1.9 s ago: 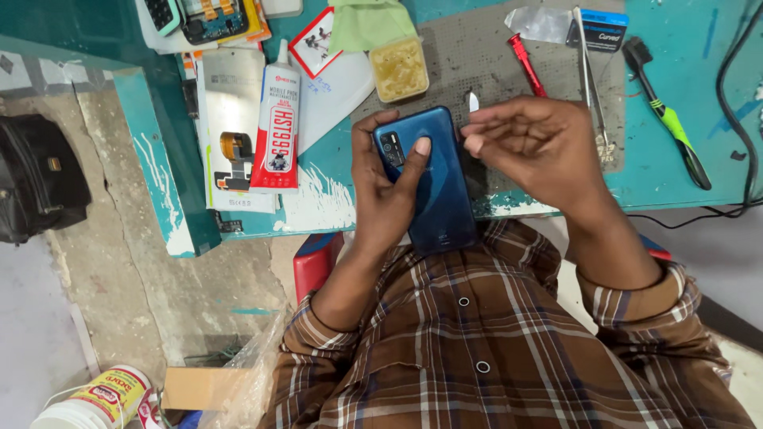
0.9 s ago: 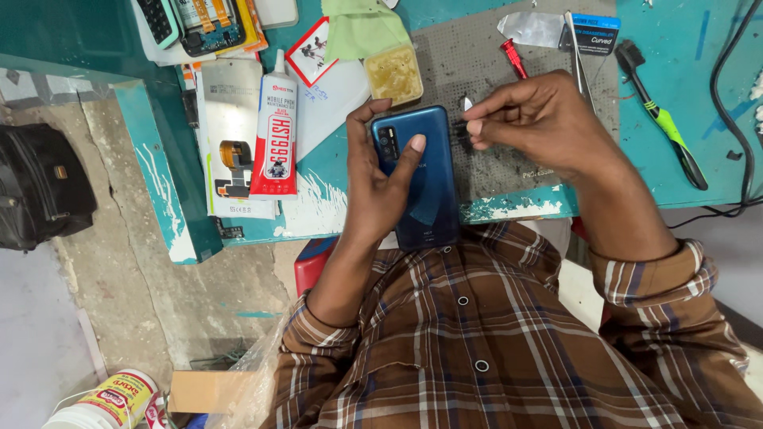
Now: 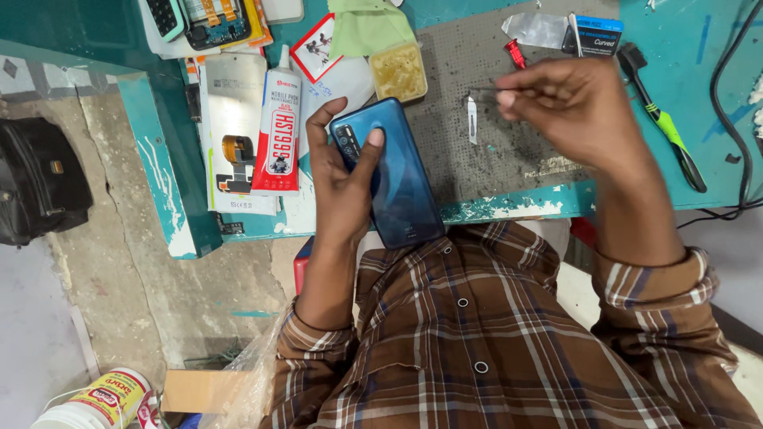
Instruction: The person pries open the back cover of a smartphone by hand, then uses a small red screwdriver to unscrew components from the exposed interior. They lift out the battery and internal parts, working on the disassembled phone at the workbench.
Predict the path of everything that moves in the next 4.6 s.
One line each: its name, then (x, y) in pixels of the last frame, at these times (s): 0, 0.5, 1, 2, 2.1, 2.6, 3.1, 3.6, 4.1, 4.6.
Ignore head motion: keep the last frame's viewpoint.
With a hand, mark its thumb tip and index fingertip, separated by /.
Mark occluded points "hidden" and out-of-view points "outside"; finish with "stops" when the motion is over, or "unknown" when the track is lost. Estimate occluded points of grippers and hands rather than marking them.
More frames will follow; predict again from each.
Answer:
blue smartphone: (390, 174) (349, 210) (253, 184) (343, 126) (359, 121) (433, 144) (475, 99) (172, 136) (39, 158) (108, 207)
small silver scalpel blade: (472, 119) (434, 137) (358, 94) (419, 28) (442, 23) (538, 46) (386, 64) (207, 84) (51, 114) hidden
small dark SIM card tray: (483, 94) (448, 216) stops
left hand: (376, 139)/(341, 107) (292, 149)/(313, 122) (173, 125)/(198, 104) (366, 134)/(315, 84) (390, 129)/(325, 65) (468, 156)/(347, 82) (516, 115)/(383, 32) (210, 151)/(86, 67) (53, 155)/outside (128, 208)/(36, 163)
right hand: (496, 100)/(488, 88) (425, 164)/(438, 143) (322, 242)/(317, 198) (461, 51)/(467, 30) (481, 49)/(487, 26) (565, 72)/(565, 55) (595, 45)/(612, 31) (306, 133)/(289, 108) (158, 126)/(159, 112) (153, 254)/(148, 251)

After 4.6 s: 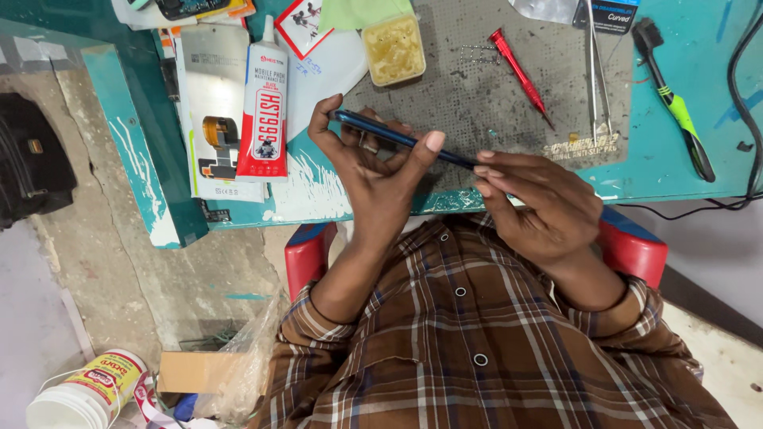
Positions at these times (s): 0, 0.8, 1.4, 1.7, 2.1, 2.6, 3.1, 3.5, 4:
blue smartphone: (411, 142) (655, 237) (684, 214) (680, 216) (683, 239) (611, 228) (504, 270) (432, 264) (398, 207)
left hand: (434, 143)/(343, 101) (686, 236)/(597, 200) (718, 208)/(625, 180) (715, 212)/(618, 184) (715, 236)/(621, 207) (631, 221)/(537, 189) (521, 266)/(437, 238) (450, 258)/(368, 231) (417, 200)/(330, 172)
right hand: (482, 181)/(495, 175) (708, 274)/(729, 278) (748, 251)/outside (727, 257)/(744, 257) outside (702, 258)/(722, 258) (590, 296)/(597, 297) (504, 302)/(505, 300) (478, 244)/(476, 242)

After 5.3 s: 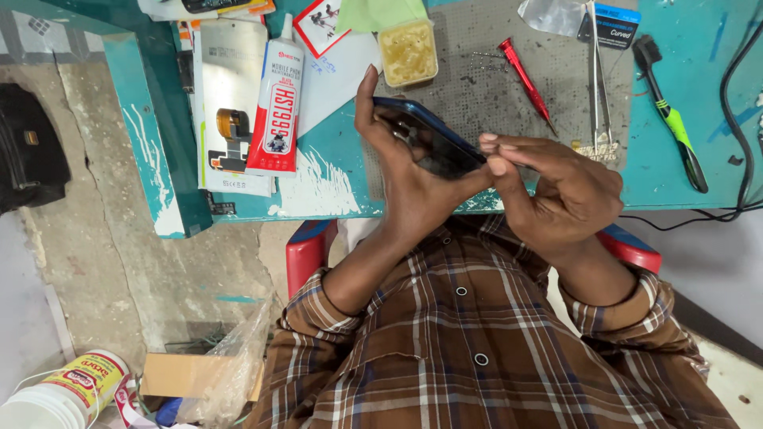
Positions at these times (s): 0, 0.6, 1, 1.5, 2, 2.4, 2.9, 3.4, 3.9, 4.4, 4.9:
blue smartphone: (432, 138) (440, 146) (457, 149) (476, 116) (466, 100) (489, 97) (505, 83) (499, 82) (543, 69) (570, 66) (577, 74)
small silver scalpel blade: hidden hidden hidden hidden hidden hidden hidden hidden hidden (675, 30) (702, 15)
left hand: (502, 166)/(370, 87) (495, 162)/(392, 101) (516, 172)/(414, 101) (541, 141)/(432, 69) (506, 110)/(432, 62) (554, 118)/(451, 49) (556, 92)/(471, 34) (558, 98)/(467, 38) (593, 93)/(530, 9) (618, 87)/outside (620, 95)/(555, 17)
right hand: (494, 155)/(506, 145) (484, 180)/(495, 175) (508, 172)/(521, 172) (535, 126)/(552, 125) (500, 128)/(512, 121) (549, 97)/(562, 84) (555, 73)/(579, 70) (547, 65)/(560, 45) (616, 48)/(646, 27) (653, 34)/(678, 16) (669, 28)/(689, 9)

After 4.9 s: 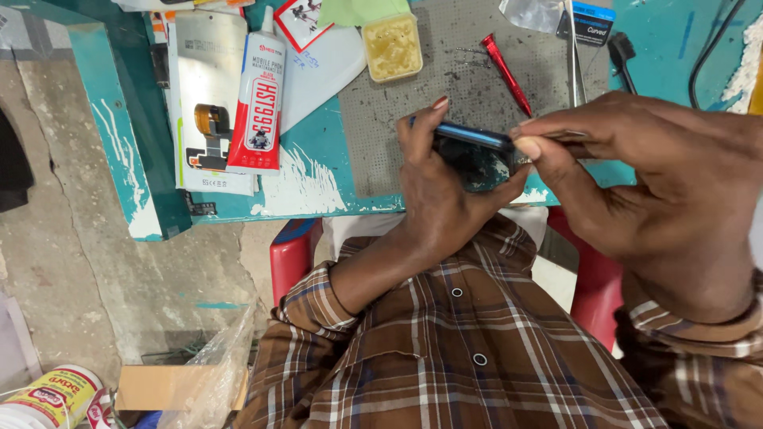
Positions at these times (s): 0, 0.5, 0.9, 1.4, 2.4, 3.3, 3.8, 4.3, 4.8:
blue smartphone: (475, 154) (503, 153) (511, 160) (504, 165) (495, 166) (510, 193) (498, 201) (504, 213) (451, 196)
small silver scalpel blade: (551, 135) (580, 137) (581, 154) hidden hidden hidden hidden (550, 226) (570, 210)
left hand: (522, 169)/(441, 107) (547, 172)/(475, 102) (552, 179)/(480, 111) (552, 178)/(469, 117) (546, 187)/(467, 130) (506, 198)/(478, 153) (499, 211)/(478, 171) (497, 217)/(479, 188) (404, 200)/(436, 169)
right hand: (524, 142)/(539, 127) (558, 142)/(564, 121) (576, 158)/(600, 140) (557, 165)/(571, 155) (553, 172)/(551, 164) (572, 219)/(586, 210) (531, 231)/(542, 227) (550, 228)/(561, 220) (577, 210)/(580, 207)

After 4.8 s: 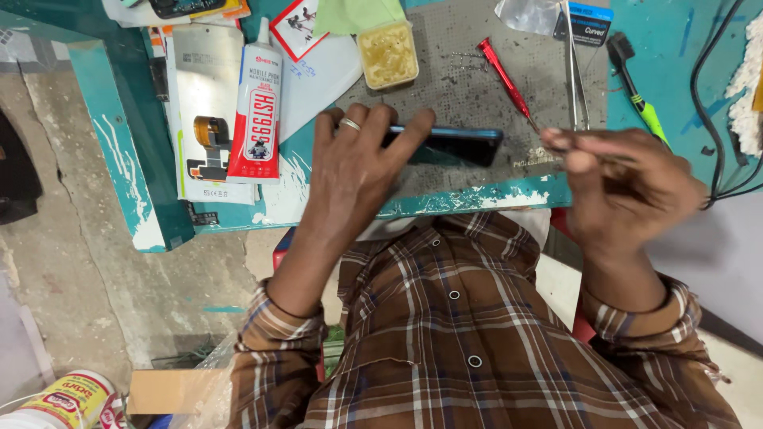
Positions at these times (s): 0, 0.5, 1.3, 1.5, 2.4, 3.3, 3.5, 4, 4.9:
blue smartphone: (441, 143) (392, 118) (365, 122) (363, 120) (312, 114) (315, 118) (311, 118) (297, 104) (294, 109)
left hand: (391, 152)/(423, 110) (357, 112)/(368, 98) (337, 115)/(345, 101) (336, 116)/(342, 103) (289, 99)/(288, 81) (277, 103)/(291, 102) (276, 102)/(288, 101) (271, 89)/(283, 88) (274, 94)/(282, 88)
right hand: (577, 145)/(581, 140) (482, 140)/(486, 134) (430, 149)/(427, 142) (428, 148)/(424, 146) (354, 129)/(354, 124) (336, 122)/(337, 113) (331, 127)/(333, 123) (314, 117)/(311, 107) (307, 131)/(303, 124)

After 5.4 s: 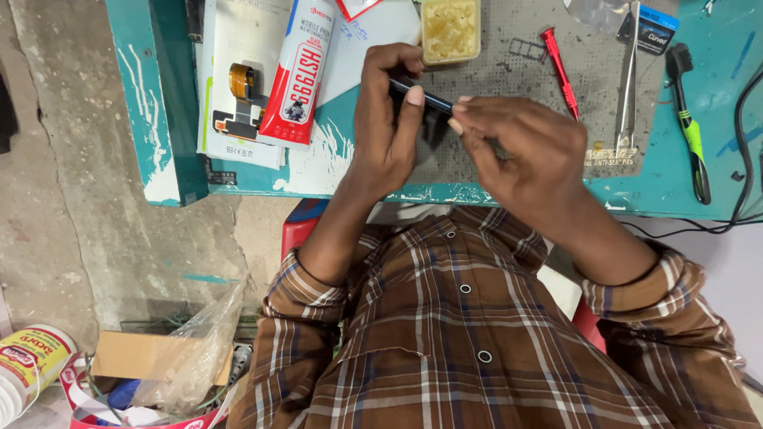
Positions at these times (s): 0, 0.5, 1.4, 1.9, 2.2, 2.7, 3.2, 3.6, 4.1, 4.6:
blue smartphone: (439, 105) (424, 98) (409, 120) (471, 127) (464, 161) (457, 136) (439, 146) (449, 169) (443, 166) (408, 136)
small silver scalpel blade: hidden hidden hidden (554, 126) (543, 161) (618, 108) (566, 71) (549, 92) stops
left hand: (416, 86)/(415, 59) (405, 80)/(384, 34) (387, 110)/(358, 64) (447, 141)/(433, 102) (458, 172)/(498, 140) (482, 157)/(426, 89) (374, 97)/(478, 96) (391, 112)/(475, 105) (399, 111)/(465, 102) (344, 108)/(430, 84)
right hand: (458, 122)/(462, 115) (439, 135)/(433, 121) (421, 131)/(422, 120) (556, 125)/(563, 113) (541, 164)/(545, 152) (599, 99)/(611, 105) (581, 77)/(583, 57) (396, 113)/(429, 73) (411, 98)/(434, 85) (430, 195)/(454, 126)

